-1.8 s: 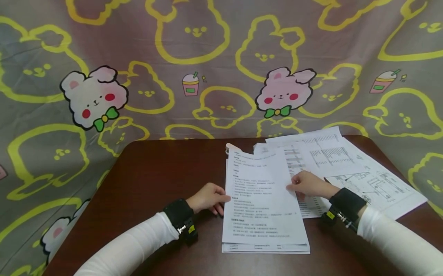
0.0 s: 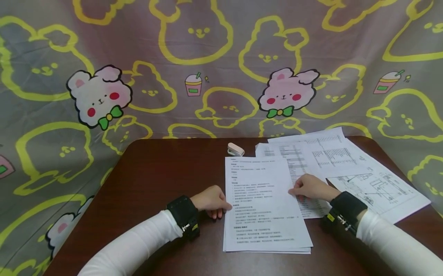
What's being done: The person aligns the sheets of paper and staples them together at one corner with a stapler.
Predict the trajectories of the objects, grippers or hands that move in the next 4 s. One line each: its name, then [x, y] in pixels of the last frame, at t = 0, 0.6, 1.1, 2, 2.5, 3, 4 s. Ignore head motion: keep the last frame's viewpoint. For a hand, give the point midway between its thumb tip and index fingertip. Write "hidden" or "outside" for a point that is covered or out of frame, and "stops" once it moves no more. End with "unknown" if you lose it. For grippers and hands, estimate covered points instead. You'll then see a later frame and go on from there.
printed table sheet: [298, 170] [298, 170] [298, 170] [298, 170] [300, 176] [301, 171] [315, 167]
left hand: [218, 207] [218, 193] [237, 179] [257, 185] [257, 185] unknown
right hand: [280, 192] [288, 178] [301, 172] [300, 168] [306, 166] [302, 168] [318, 164]

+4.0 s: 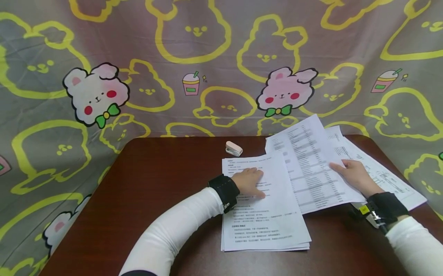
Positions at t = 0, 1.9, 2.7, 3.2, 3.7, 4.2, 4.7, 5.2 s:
printed table sheet: [311, 166] [313, 162] [288, 169] [276, 171] [266, 184] [260, 195] [261, 199] [260, 199]
left hand: [253, 181] [269, 165] [247, 171] [234, 175] [224, 187] [219, 198] [217, 203] [217, 203]

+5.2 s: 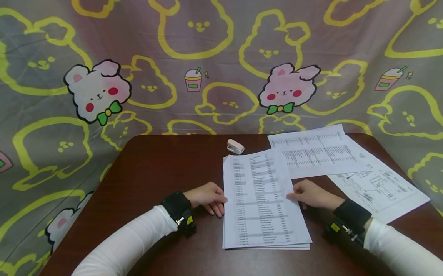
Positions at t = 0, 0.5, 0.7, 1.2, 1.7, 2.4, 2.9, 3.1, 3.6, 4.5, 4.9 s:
left hand: [219, 201] [219, 201] [219, 201] [219, 201] [216, 202] [216, 197] [216, 181] [219, 175] [229, 168] [250, 172] [257, 169]
right hand: [274, 196] [277, 197] [277, 197] [277, 198] [279, 198] [286, 192] [304, 168] [318, 162] [339, 166] stops

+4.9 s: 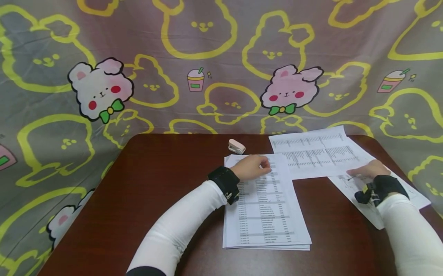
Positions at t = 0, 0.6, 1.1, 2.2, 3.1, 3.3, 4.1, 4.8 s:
printed table sheet: [318, 152] [320, 150] [329, 151] [347, 137] [319, 139] [316, 139] [303, 139] [295, 150]
left hand: [259, 169] [265, 168] [268, 163] [272, 150] [275, 151] [272, 151] [265, 153] [242, 157]
right hand: [341, 169] [347, 166] [360, 158] [377, 148] [350, 144] [346, 142] [307, 143] [304, 149]

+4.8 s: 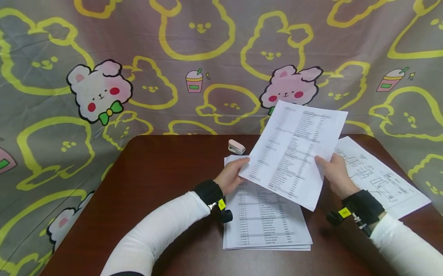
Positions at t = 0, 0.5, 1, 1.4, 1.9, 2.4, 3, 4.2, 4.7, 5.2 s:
printed table sheet: [294, 151] [280, 162] [272, 172] [268, 183] [261, 193] [262, 198] [264, 200] [262, 200] [267, 200] [267, 200]
left hand: [242, 158] [234, 155] [229, 160] [226, 172] [221, 182] [221, 187] [220, 187] [218, 188] [223, 181] [235, 172]
right hand: [303, 150] [291, 155] [282, 162] [277, 169] [274, 180] [277, 188] [277, 189] [279, 191] [294, 176] [311, 163]

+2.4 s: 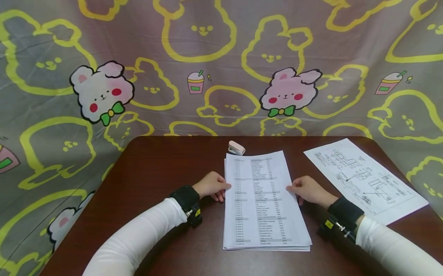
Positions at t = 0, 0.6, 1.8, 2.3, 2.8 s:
left hand: [221, 187] [220, 188] [218, 189] [223, 182] [235, 172]
right hand: [276, 189] [277, 190] [279, 192] [293, 177] [311, 164]

